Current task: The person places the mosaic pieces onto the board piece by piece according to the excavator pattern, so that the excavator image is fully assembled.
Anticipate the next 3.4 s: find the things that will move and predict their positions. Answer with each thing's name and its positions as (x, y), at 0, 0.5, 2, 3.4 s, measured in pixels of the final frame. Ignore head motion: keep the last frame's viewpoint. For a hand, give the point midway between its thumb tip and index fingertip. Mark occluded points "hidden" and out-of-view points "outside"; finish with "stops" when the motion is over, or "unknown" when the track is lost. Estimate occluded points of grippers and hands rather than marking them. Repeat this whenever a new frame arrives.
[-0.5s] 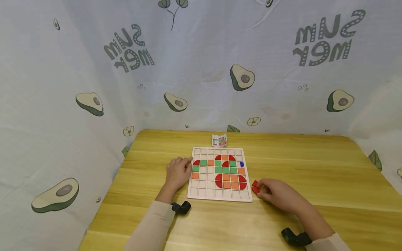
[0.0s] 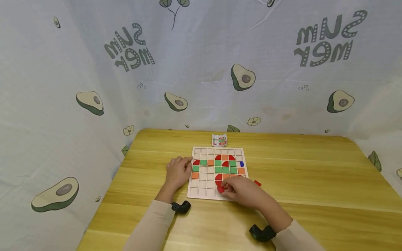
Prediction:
red quarter-circle mosaic piece: (220, 188) (194, 182) stops
right hand: (231, 194) (203, 185) (264, 186) unknown

